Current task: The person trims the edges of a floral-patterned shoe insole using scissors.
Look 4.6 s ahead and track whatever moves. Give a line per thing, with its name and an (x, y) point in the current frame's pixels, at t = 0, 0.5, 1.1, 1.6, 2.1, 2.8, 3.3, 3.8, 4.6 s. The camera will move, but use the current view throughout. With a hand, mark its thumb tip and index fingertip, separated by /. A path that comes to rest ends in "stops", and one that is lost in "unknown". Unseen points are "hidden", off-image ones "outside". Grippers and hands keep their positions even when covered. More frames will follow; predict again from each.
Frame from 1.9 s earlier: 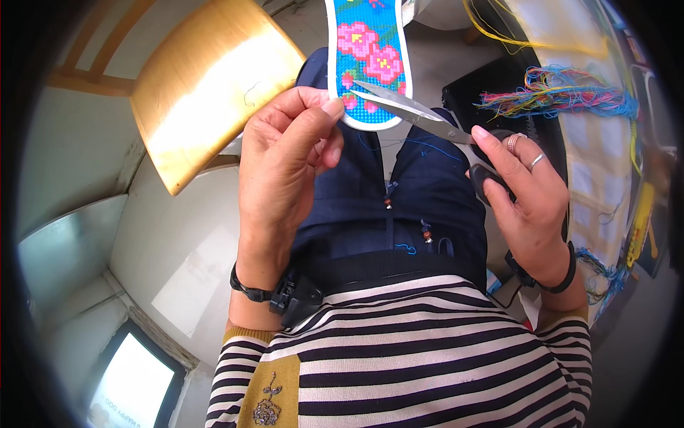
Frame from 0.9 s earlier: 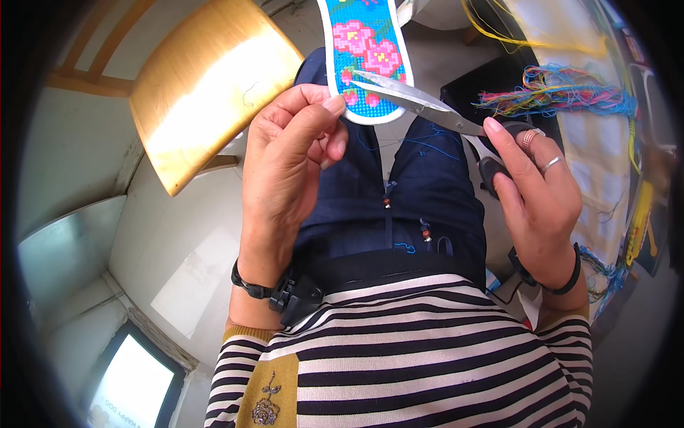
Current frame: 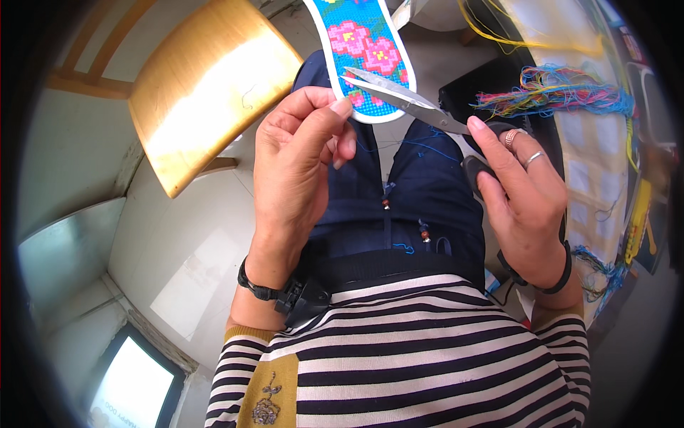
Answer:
blue floral embroidered insole: (353, 17) (273, 35) (268, 41) (258, 37) (248, 34) (249, 39) (237, 35) (246, 23) (301, 30)
black-handled scissors: (445, 121) (445, 132) (451, 114) (445, 126) (416, 113) (432, 123) (420, 119) (409, 135) (411, 112)
right hand: (493, 172)/(479, 125) (497, 178)/(482, 133) (495, 173)/(483, 127) (496, 171)/(481, 128) (466, 160)/(452, 114) (482, 171)/(468, 125) (455, 171)/(448, 118) (439, 195)/(423, 139) (445, 156)/(439, 111)

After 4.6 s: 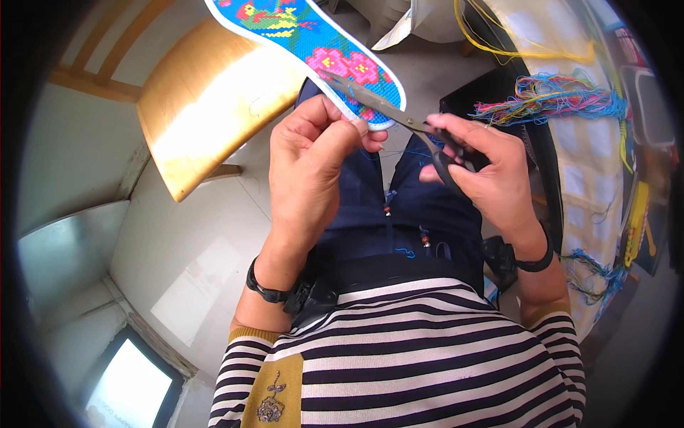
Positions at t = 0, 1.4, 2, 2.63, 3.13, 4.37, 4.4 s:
blue floral embroidered insole: (310, 45) (350, 76) (341, 92) (335, 101) (334, 94) (300, 69) (301, 70)
black-handled scissors: (410, 122) (428, 63) (422, 78) (412, 70) (439, 46) (492, 145) (491, 146)
left hand: (360, 121)/(368, 120) (370, 168)/(355, 149) (338, 156)/(339, 153) (344, 152)/(349, 153) (338, 127)/(349, 123) (333, 110)/(337, 98) (333, 108)/(337, 96)
right hand: (443, 163)/(437, 121) (404, 118)/(408, 78) (396, 122)/(401, 83) (389, 127)/(396, 78) (413, 116)/(415, 75) (529, 189)/(518, 137) (529, 190)/(517, 137)

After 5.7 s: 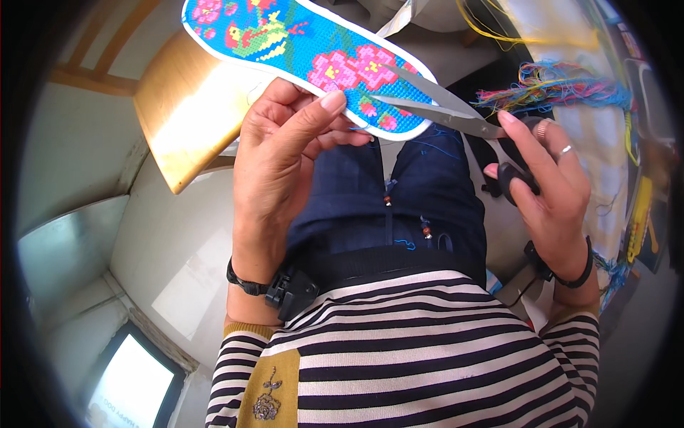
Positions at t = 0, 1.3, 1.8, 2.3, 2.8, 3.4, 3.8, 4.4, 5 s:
blue floral embroidered insole: (308, 51) (316, 57) (337, 60) (322, 60) (323, 60) (331, 64) stops
black-handled scissors: (484, 128) (498, 105) (434, 56) (492, 149) (480, 143) (494, 129) (486, 160) (496, 139) (498, 153)
left hand: (337, 94)/(343, 78) (338, 96)/(344, 83) (360, 105)/(363, 92) (341, 99)/(347, 90) (338, 99)/(348, 85) (342, 100)/(354, 86) (340, 100)/(352, 89) (346, 103)/(359, 90) (347, 100)/(358, 88)
right hand: (513, 181)/(503, 120) (531, 166)/(521, 105) (422, 125)/(427, 61) (528, 195)/(519, 144) (540, 189)/(515, 135) (547, 185)/(524, 128) (550, 207)/(525, 151) (557, 190)/(530, 133) (564, 205)/(533, 149)

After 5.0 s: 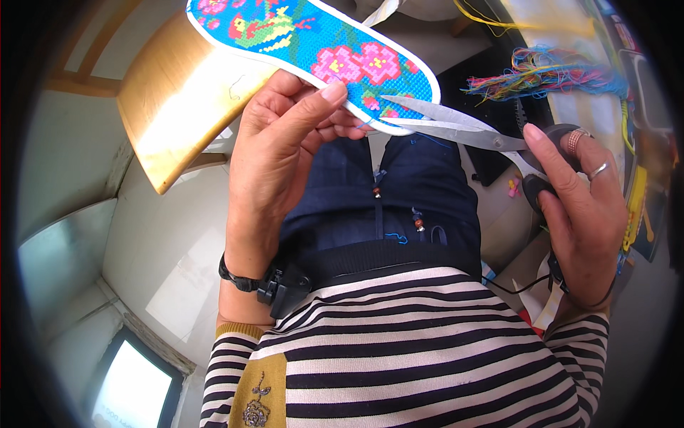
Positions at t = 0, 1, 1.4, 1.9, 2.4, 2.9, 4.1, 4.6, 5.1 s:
blue floral embroidered insole: (314, 45) (326, 52) (324, 48) (330, 51) (330, 47) (330, 50) (254, 94) (270, 89) (354, 101)
black-handled scissors: (497, 141) (480, 147) (491, 150) (494, 154) (486, 158) (490, 168) (486, 118) (505, 23) outside
left hand: (334, 84)/(347, 73) (334, 89)/(350, 84) (337, 89)/(349, 87) (346, 97)/(356, 91) (335, 93)/(350, 84) (342, 106)/(353, 86) (321, 98)/(323, 68) (342, 90)/(345, 64) (353, 181)/(333, 104)
right hand: (565, 196)/(536, 137) (532, 193)/(511, 141) (546, 193)/(526, 141) (552, 188)/(531, 142) (537, 190)/(518, 148) (541, 203)/(528, 154) (522, 183)/(516, 120) (463, 92)/(484, 31) (441, 40)/outside

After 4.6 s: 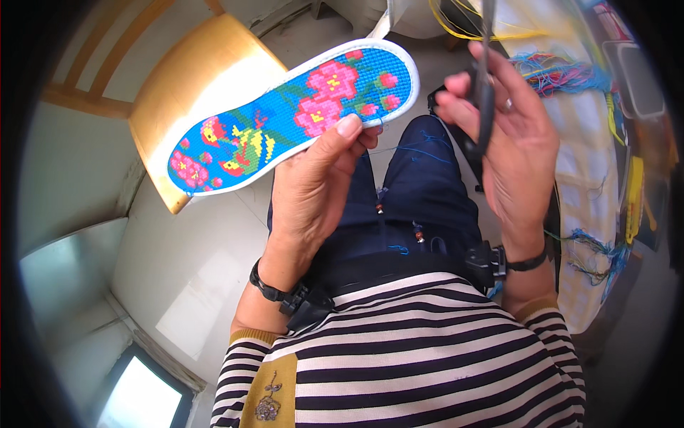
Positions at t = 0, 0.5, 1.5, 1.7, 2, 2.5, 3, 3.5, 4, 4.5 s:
blue floral embroidered insole: (284, 118) (358, 126) (338, 150) (340, 152) (341, 155) (341, 152) (337, 153) (327, 171) (326, 154) (352, 143)
black-handled scissors: (486, 43) (425, 26) (465, 109) (464, 111) (467, 118) (469, 111) (454, 112) (498, 92) (487, 99) (415, 105)
left hand: (347, 118)/(348, 92) (360, 197)/(340, 130) (291, 65)/(353, 78) (291, 63)/(353, 78) (292, 65)/(354, 80) (286, 67)/(354, 78) (276, 67)/(347, 73) (312, 78)/(362, 98) (289, 69)/(337, 67) (281, 79)/(299, 67)
right hand: (453, 111)/(469, 52) (430, 66)/(422, 18) (490, 160)/(495, 104) (488, 172)/(492, 111) (492, 180)/(497, 119) (488, 179)/(496, 114) (483, 177)/(487, 112) (555, 136)/(537, 78) (514, 160)/(515, 99) (458, 170)/(453, 107)

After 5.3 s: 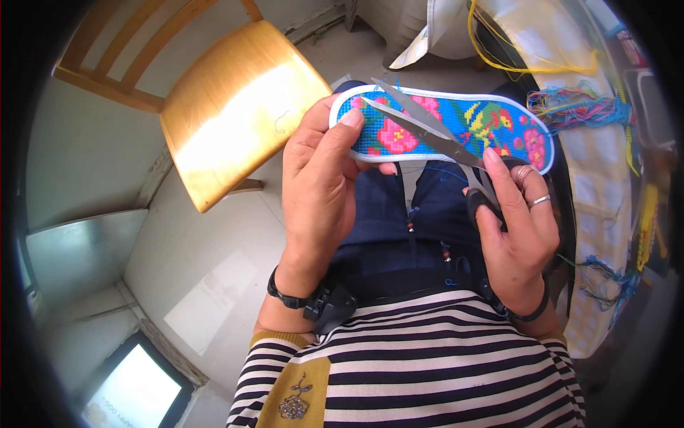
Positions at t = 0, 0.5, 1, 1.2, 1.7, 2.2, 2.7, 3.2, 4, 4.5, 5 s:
blue floral embroidered insole: (444, 126) (447, 124) (441, 118) (444, 117) (449, 117) (451, 108) (458, 113) (457, 115) (451, 110) (460, 116) (456, 115)
black-handled scissors: (460, 153) (461, 152) (464, 148) (466, 147) (466, 146) (468, 146) (459, 147) (467, 147) (475, 146) (480, 147) (483, 147)
left hand: (348, 110)/(367, 95) (339, 108)/(362, 91) (345, 107)/(363, 93) (348, 108)/(364, 93) (348, 107)/(365, 92) (359, 106)/(374, 105) (361, 115)/(371, 108) (353, 112)/(367, 103) (368, 112)/(375, 106) (363, 112)/(378, 107) (377, 112)/(382, 107)
right hand: (485, 208)/(490, 156) (486, 207)/(491, 157) (491, 205)/(494, 153) (491, 204)/(494, 152) (501, 200)/(498, 152) (508, 197)/(501, 151) (493, 194)/(487, 150) (494, 195)/(494, 149) (513, 194)/(505, 149) (515, 190)/(511, 149) (517, 190)/(514, 149)

